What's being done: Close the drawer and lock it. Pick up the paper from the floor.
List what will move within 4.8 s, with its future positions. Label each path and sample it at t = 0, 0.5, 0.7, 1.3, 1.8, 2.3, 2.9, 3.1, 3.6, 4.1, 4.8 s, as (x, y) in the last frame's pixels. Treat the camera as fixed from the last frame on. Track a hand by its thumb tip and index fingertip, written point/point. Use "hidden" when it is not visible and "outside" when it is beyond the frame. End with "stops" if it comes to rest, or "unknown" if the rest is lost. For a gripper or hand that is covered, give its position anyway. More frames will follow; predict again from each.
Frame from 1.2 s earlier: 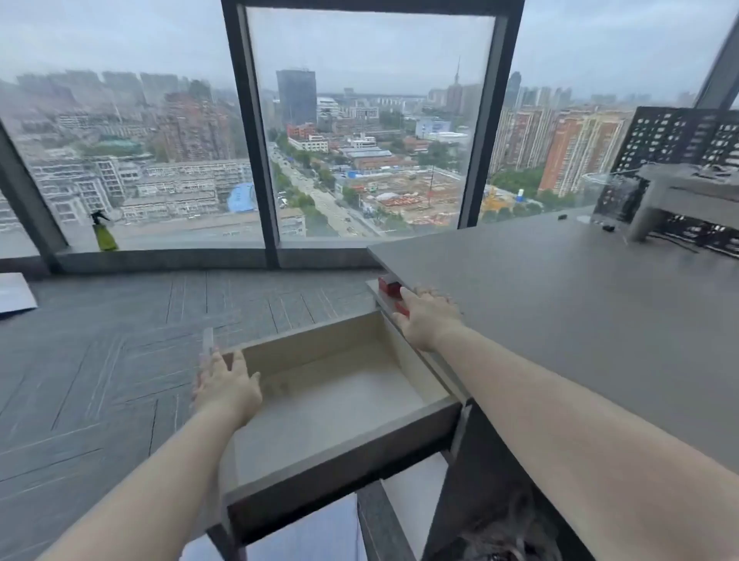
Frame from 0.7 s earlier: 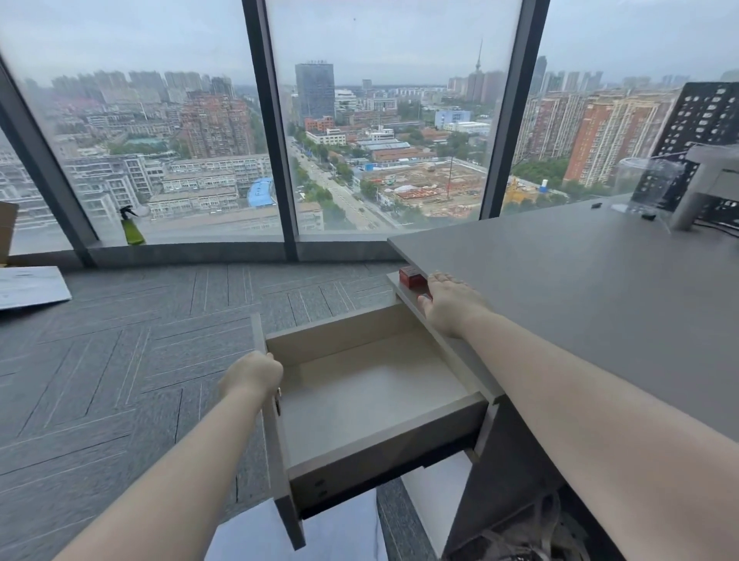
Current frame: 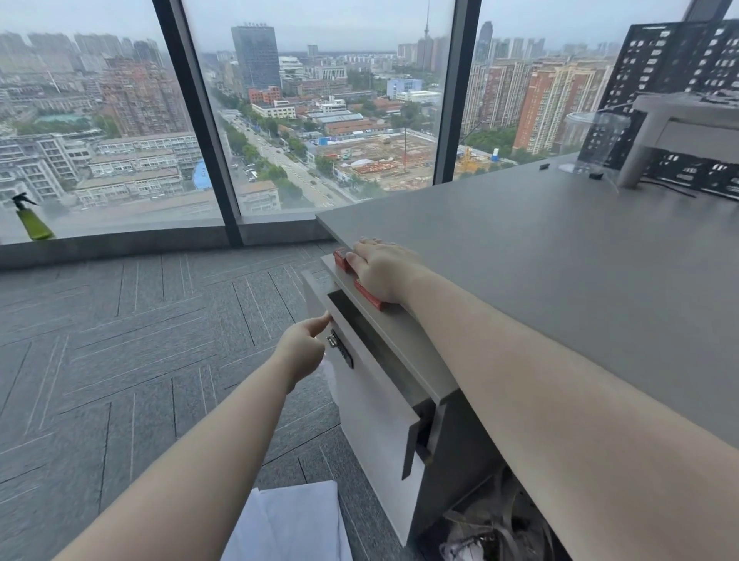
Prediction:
grey cabinet drawer: (356, 370) (374, 356) stops
small metal lock knob: (333, 340) (333, 340) (359, 325) (358, 329) stops
stack of white paper sheets: (289, 530) (289, 530) (289, 530) (289, 530) (289, 530) (289, 530) (289, 530) (289, 530) (242, 551) (256, 540) (218, 429)
left hand: (307, 352)/(328, 311) (339, 338)/(353, 312) (352, 334)/(355, 315) (350, 326)/(347, 337) (343, 334)/(338, 332) (240, 405)/(236, 395) outside outside outside outside (223, 458)/(215, 454)
right hand: (350, 254)/(355, 242) (351, 253)/(353, 246) (350, 253)/(354, 249) (345, 256)/(353, 252) (345, 264)/(354, 248) (265, 374)/(271, 357) (299, 525)/(316, 507) (303, 545)/(325, 512) (304, 546)/(336, 527) outside/(307, 545) (276, 454)/(269, 445)

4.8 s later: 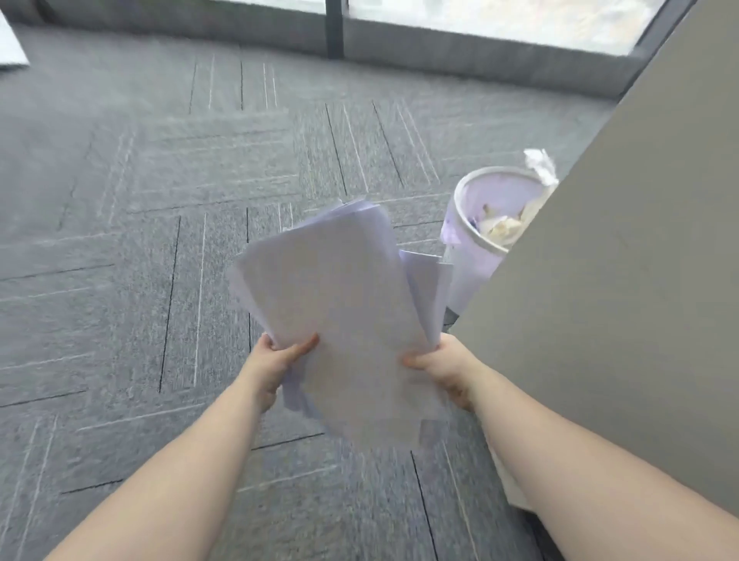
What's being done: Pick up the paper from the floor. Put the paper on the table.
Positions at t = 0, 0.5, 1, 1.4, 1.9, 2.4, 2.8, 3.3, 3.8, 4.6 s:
left hand: (319, 341)/(306, 330) outside unknown

